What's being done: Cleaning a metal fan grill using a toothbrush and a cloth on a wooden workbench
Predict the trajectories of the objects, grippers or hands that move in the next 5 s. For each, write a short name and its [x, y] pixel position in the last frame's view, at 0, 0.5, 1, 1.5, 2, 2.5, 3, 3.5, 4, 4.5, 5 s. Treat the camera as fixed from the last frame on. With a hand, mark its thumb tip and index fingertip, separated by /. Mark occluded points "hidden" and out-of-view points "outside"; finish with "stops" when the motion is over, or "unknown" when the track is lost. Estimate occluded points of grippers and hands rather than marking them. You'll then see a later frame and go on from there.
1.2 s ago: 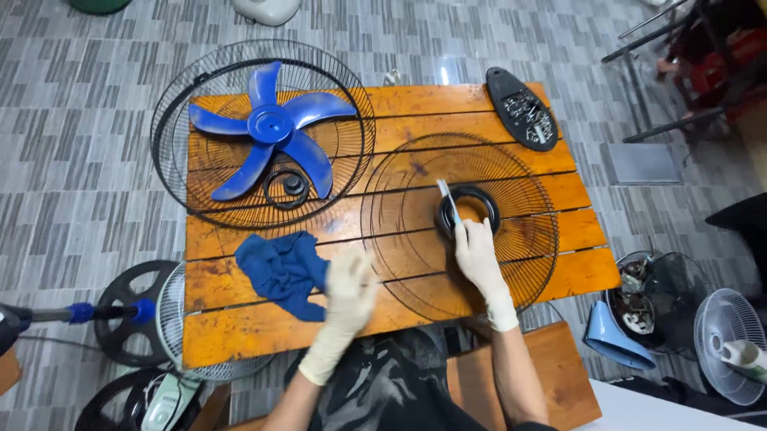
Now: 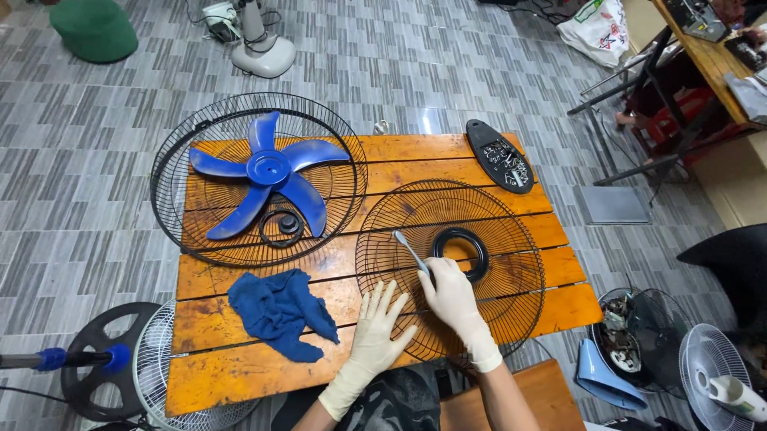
light blue toothbrush: [415, 255] [412, 254] [411, 256] [407, 260] [400, 257] [398, 257] [400, 248] [403, 240] [407, 240] [411, 244] [406, 233]
right hand: [420, 272]/[424, 266] [418, 272]/[424, 266] [418, 273]/[423, 268] [417, 276]/[422, 273] [411, 266]/[410, 254] [418, 280]/[405, 257] [415, 272]/[402, 252] [418, 262]/[406, 245] [425, 261]/[413, 243] [433, 262]/[419, 246] [421, 254]/[411, 236]

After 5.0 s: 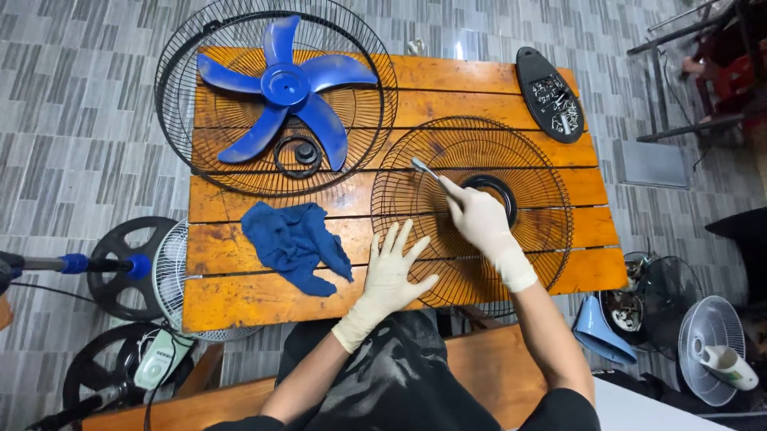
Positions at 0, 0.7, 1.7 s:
light blue toothbrush: [435, 176] [419, 201] [401, 198]
right hand: [449, 200]/[439, 180] [435, 226]/[425, 206] [417, 224]/[406, 199]

